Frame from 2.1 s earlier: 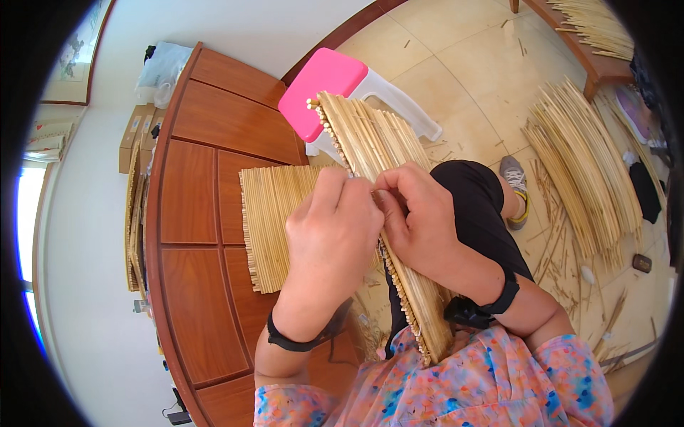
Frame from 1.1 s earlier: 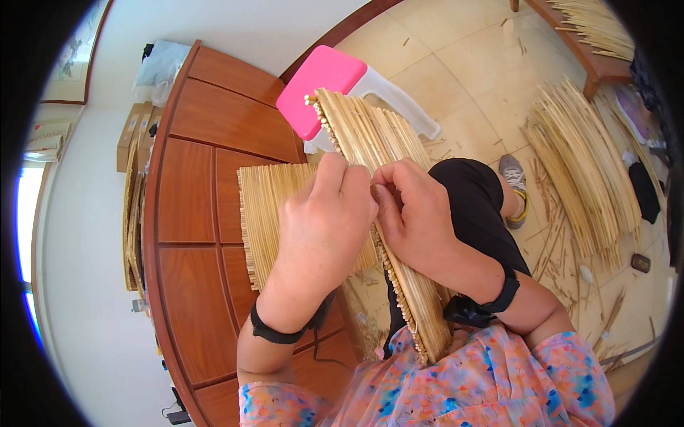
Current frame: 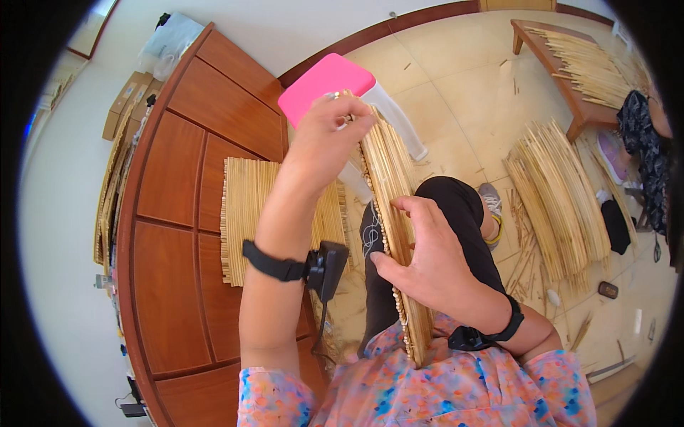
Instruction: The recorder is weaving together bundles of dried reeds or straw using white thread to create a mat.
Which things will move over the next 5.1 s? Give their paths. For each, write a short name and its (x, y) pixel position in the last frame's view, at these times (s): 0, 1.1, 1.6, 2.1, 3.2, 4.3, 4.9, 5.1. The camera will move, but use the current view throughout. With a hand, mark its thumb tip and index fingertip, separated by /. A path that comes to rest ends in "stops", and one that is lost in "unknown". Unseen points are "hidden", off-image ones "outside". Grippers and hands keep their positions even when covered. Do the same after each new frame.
stitched reed mat: (391, 203) (349, 161) (378, 172) (375, 182) (363, 189) stops
white thread with needle: (371, 235) (356, 272) (357, 277) (321, 280) (365, 266) (348, 276) stops
left hand: (366, 116)/(364, 118) (276, 240)/(278, 232) (333, 262)/(337, 259) (275, 291)/(273, 286) (364, 274)/(361, 267) (386, 275)/(383, 270) stops
right hand: (380, 253)/(400, 203) (366, 257)/(357, 247) (424, 252)/(407, 244) (411, 261)/(398, 245) (384, 253)/(372, 248) (392, 253)/(387, 249) (394, 255)/(387, 250) unknown

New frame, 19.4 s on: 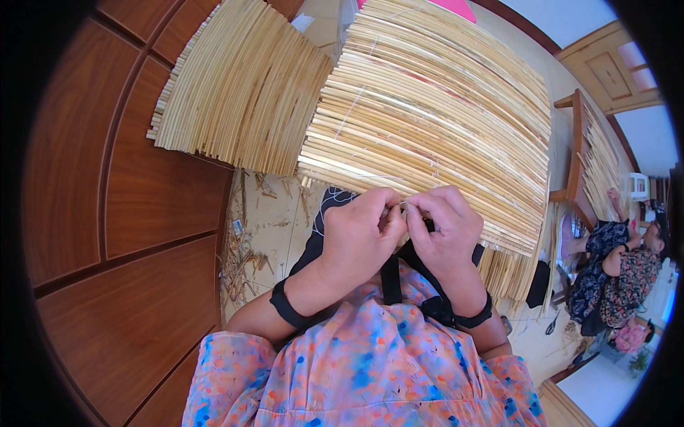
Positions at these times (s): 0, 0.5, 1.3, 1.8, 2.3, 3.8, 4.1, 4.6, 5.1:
stitched reed mat: (432, 112) (434, 112) (437, 112) (444, 110) (483, 67) (492, 200) (487, 195) (497, 186) (489, 183)
white thread with needle: (337, 197) (338, 195) (337, 196) (343, 212) (387, 194) (488, 213) (491, 191) (499, 181) (489, 184)
left hand: (397, 204)/(394, 197) (397, 204)/(395, 195) (400, 202)/(400, 191) (337, 215)/(336, 208) (347, 206)/(351, 203) (322, 207)/(329, 191) (473, 191)/(477, 169) (484, 183)/(478, 177) (513, 143)/(501, 166)
right hand: (408, 202)/(413, 199) (409, 199)/(415, 195) (411, 200)/(416, 198) (427, 210)/(427, 186) (498, 181)/(516, 160) (513, 210)/(519, 202) (500, 209)/(508, 196) (526, 201)/(535, 185) (516, 181)/(529, 177)

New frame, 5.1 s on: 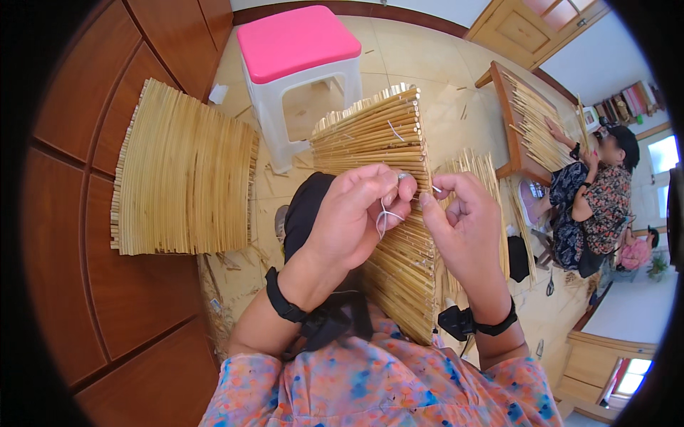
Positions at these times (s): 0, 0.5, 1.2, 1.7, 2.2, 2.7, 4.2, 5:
stitched reed mat: (393, 208) (398, 212) (381, 204) (372, 197) (390, 209) (396, 209) (392, 224) (391, 222)
white thread with needle: (387, 213) (396, 203) (384, 213) (377, 213) (379, 218) (370, 211) (362, 212) (345, 235)
left hand: (391, 171)/(386, 196) (388, 201)/(377, 202) (370, 204)/(376, 197) (365, 195)/(373, 188) (356, 196)/(369, 165) (329, 232)/(331, 212) (316, 275)/(316, 273) (264, 241)/(265, 243)
right hand: (418, 197)/(432, 186) (435, 191)/(428, 179) (421, 199)/(412, 193) (410, 197)/(399, 204) (405, 215)/(419, 198) (433, 193)/(445, 180) (431, 193)/(438, 177) (454, 195)/(465, 169)

